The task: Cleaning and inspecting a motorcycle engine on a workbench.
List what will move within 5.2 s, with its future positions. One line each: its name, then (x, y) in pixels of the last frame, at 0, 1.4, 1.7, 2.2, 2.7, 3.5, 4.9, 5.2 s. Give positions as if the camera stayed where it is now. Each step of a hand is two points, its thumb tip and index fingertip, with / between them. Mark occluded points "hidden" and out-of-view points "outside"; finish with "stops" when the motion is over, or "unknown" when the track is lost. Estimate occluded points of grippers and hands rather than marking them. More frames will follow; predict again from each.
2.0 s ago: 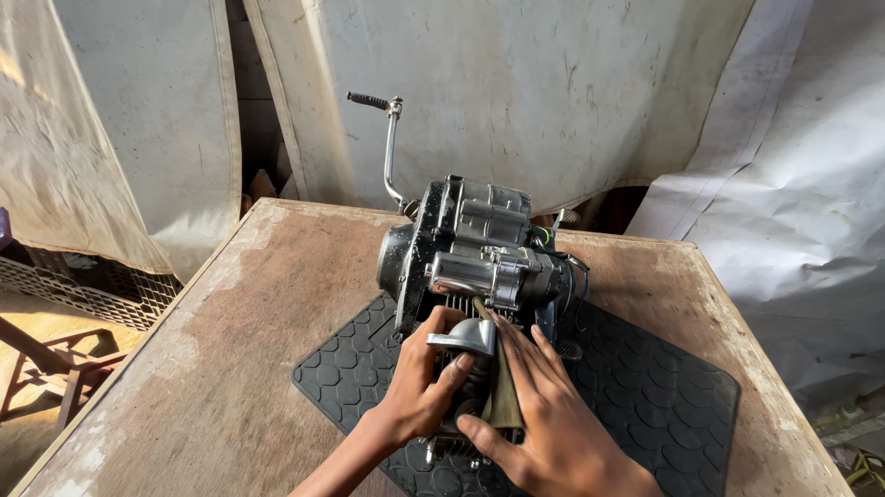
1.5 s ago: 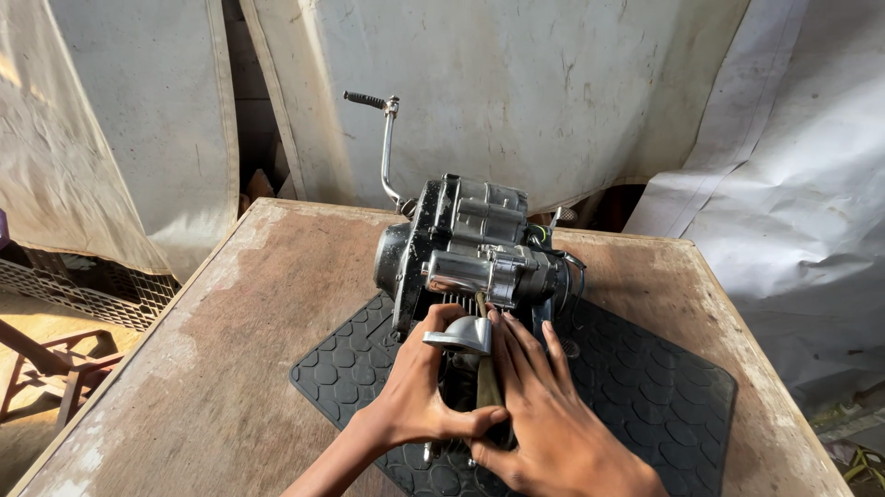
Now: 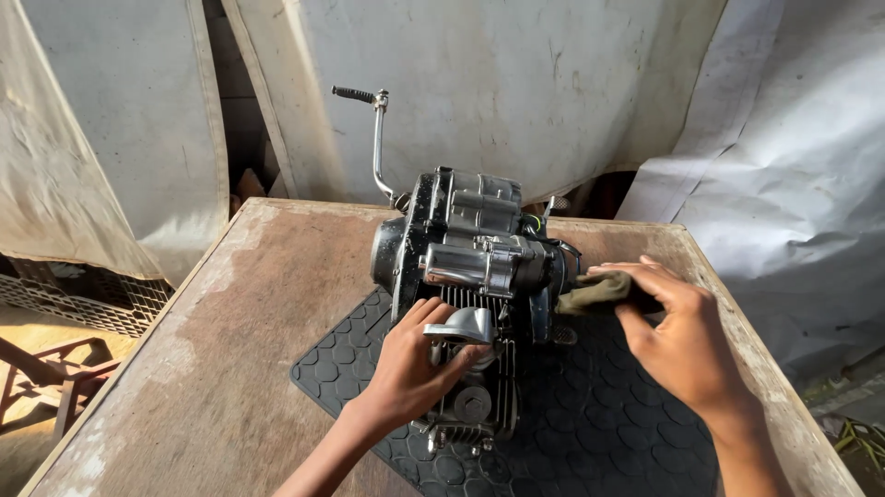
motorcycle engine: (465, 283) (484, 281) (481, 281) (485, 274) (480, 278) (474, 286) (471, 277) (471, 277)
olive green cloth: (600, 291) (560, 343) (552, 347) (545, 343) (528, 361) (533, 398) (546, 312) (540, 301)
black patterned rubber mat: (532, 414) (532, 414) (532, 414) (532, 414) (524, 428) (502, 437) stops
left hand: (484, 349)/(467, 331) (484, 305)/(482, 309) (491, 285)/(484, 290) (498, 295)/(491, 302) (473, 273)/(456, 307) (442, 273)/(425, 307) (508, 318)/(508, 280) (504, 322)/(507, 308)
right hand: (617, 306)/(596, 273) (574, 349)/(571, 339) (553, 338)/(553, 328) (544, 336)/(551, 313) (525, 354)/(541, 329) (543, 391)/(557, 393) (550, 334)/(569, 294) (512, 361)/(519, 321)

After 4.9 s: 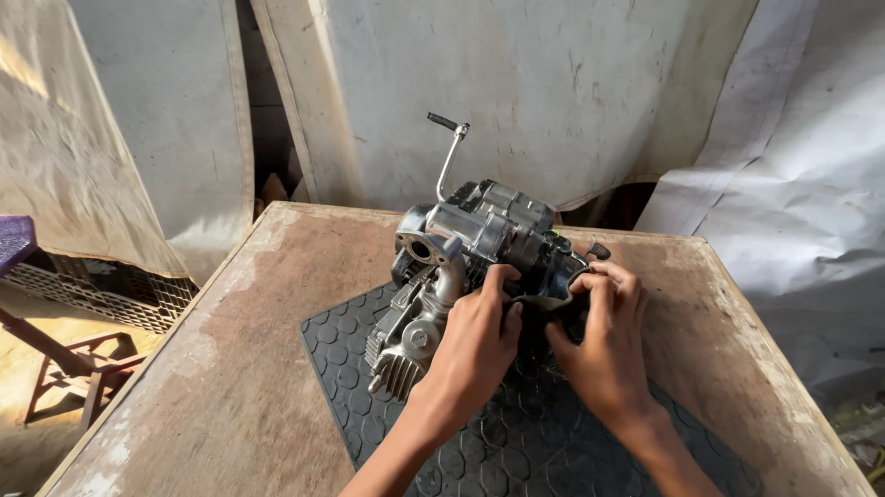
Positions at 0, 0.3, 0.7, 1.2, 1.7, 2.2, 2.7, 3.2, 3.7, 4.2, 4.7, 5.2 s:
olive green cloth: (550, 306) (546, 296) (540, 299) (529, 302) (535, 298) (525, 306) (526, 312) (526, 315) (534, 313) (539, 309) (510, 346) (500, 365)
left hand: (513, 311)/(513, 274) (510, 315)/(512, 303) (455, 260)/(458, 246) (440, 276)/(420, 220) (455, 298)/(417, 283) (494, 305)/(509, 249) (503, 312)/(516, 296) (503, 316)/(520, 300) (489, 318)/(518, 304) (491, 319)/(519, 308) (497, 321)/(517, 310) (499, 321)/(519, 307)
right hand: (556, 329)/(574, 289) (518, 356)/(525, 317) (510, 348)/(538, 315) (497, 357)/(535, 301) (500, 340)/(540, 283) (505, 354)/(542, 295) (501, 386)/(536, 317) (504, 388)/(536, 306) (526, 372)/(548, 298) (533, 358)/(558, 290) (509, 382)/(524, 312) (504, 416)/(516, 345)

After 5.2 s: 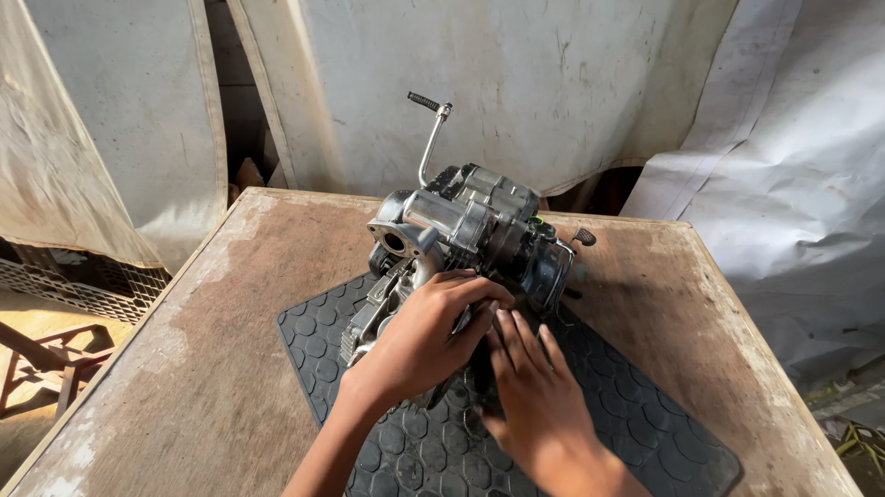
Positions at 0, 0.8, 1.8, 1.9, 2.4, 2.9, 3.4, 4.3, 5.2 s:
olive green cloth: (484, 362) (489, 352) (484, 354) (482, 360) (502, 360) (499, 326) (540, 344) (523, 373) (542, 357)
left hand: (483, 319)/(504, 305) (484, 315)/(502, 302) (486, 314)/(498, 302) (483, 313)/(497, 303) (485, 315)/(496, 302) (481, 315)/(495, 303) (485, 314)/(492, 307) (479, 300)/(494, 249) (475, 307)/(495, 277)
right hand: (487, 413)/(501, 342) (506, 360)/(504, 310) (501, 354)/(492, 312) (503, 365)/(488, 323) (528, 370)/(499, 333) (494, 401)/(486, 365) (553, 328)/(564, 348) (524, 339)/(557, 354) (526, 309)/(555, 336)

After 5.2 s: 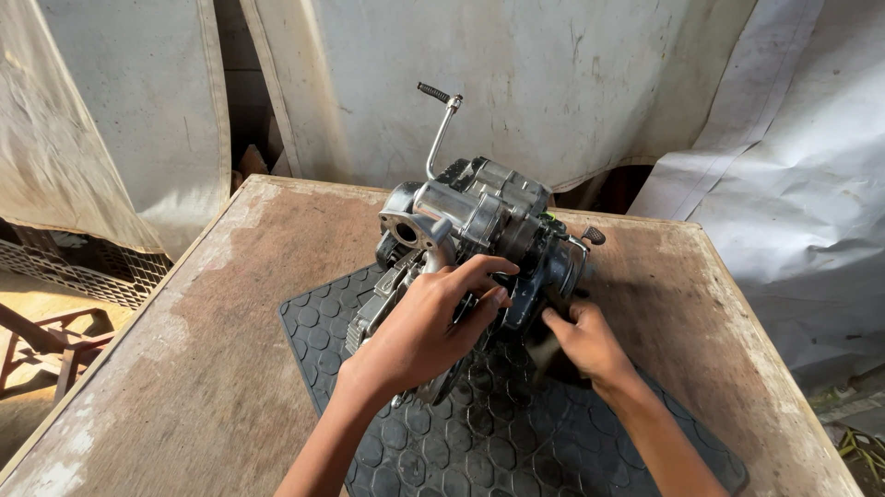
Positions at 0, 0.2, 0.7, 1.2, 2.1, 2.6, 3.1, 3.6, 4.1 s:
olive green cloth: (549, 353) (551, 364) (545, 374) (556, 330) (493, 338) (489, 331) (473, 347) (476, 321) (498, 320)
left hand: (489, 301)/(511, 272) (490, 302)/(509, 287) (481, 288)/(505, 279) (479, 276)/(499, 259) (462, 258)/(490, 246) (464, 256)/(492, 247) (462, 256)/(491, 248) stops
right hand: (534, 304)/(563, 332) (529, 329)/(565, 349) (529, 335)/(546, 363) (577, 315)/(580, 350) (499, 367)/(465, 322) (490, 358)/(462, 327) (466, 357)/(456, 327) (481, 339)/(469, 324) (497, 319)/(481, 294)

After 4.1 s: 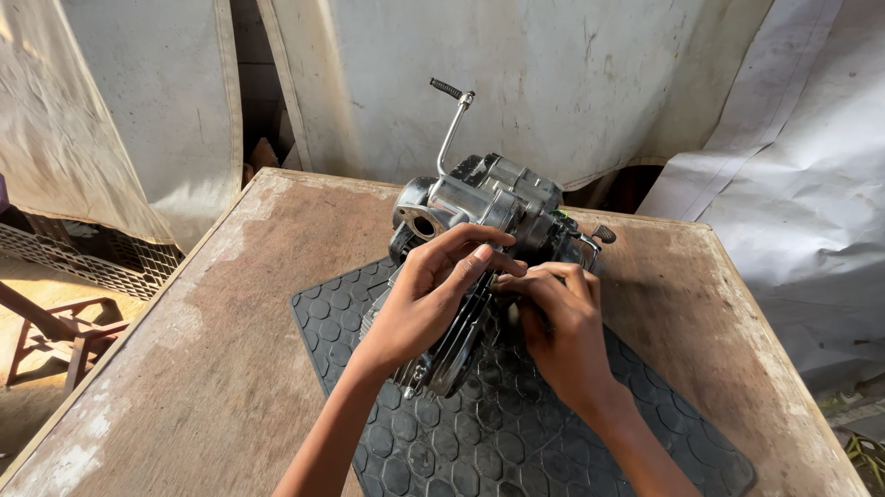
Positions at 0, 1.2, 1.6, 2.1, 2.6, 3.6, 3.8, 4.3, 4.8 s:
olive green cloth: (517, 315) (472, 346) (483, 315) (478, 339) (469, 353) (477, 384) (482, 370) (475, 375) (485, 369)
left hand: (486, 251)/(511, 246) (487, 254)/(515, 249) (490, 255)/(517, 251) (495, 256)/(519, 249) (499, 261)/(520, 255) (501, 262)/(522, 257) (498, 264)/(521, 258) (503, 268)/(525, 264) (502, 269)/(523, 266)
right hand: (515, 313)/(501, 289) (465, 367)/(452, 348) (468, 369)/(450, 352) (474, 377)/(450, 357) (457, 380)/(447, 367) (465, 380)/(452, 376) (475, 362)/(464, 354) (468, 370)/(458, 363) (482, 355)/(472, 338)

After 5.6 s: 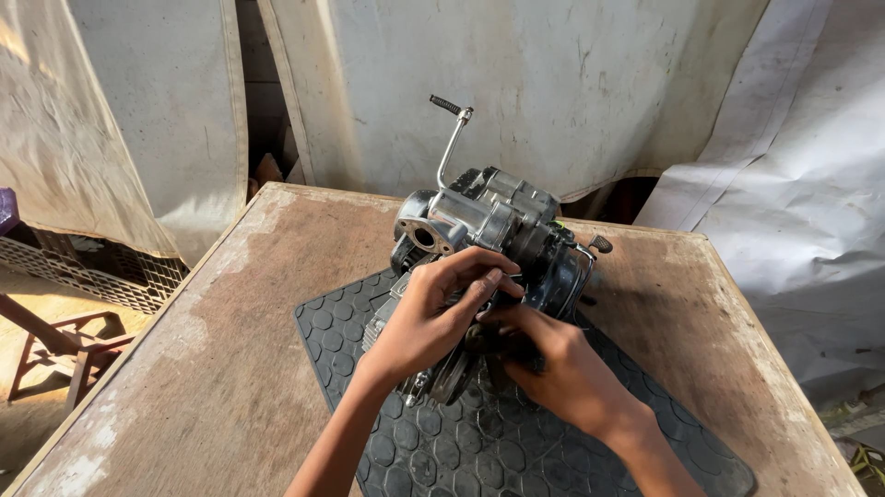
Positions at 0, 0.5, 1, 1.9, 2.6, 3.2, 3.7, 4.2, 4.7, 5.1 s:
olive green cloth: (506, 351) (493, 361) (502, 359) (489, 381) (482, 391) (482, 392) (486, 390) (494, 400) (485, 408) (464, 410)
left hand: (495, 277)/(517, 273) (485, 259)/(512, 257) (488, 265)/(513, 261) (488, 272)/(511, 274) stops
right hand: (511, 368)/(492, 323) (497, 349)/(473, 334) (511, 354)/(482, 335) (496, 385)/(478, 363) (494, 397)/(469, 374) (502, 407)/(475, 369) (501, 406)/(479, 362) (506, 400)/(500, 365) (516, 416)/(506, 387) (487, 413)/(491, 357)

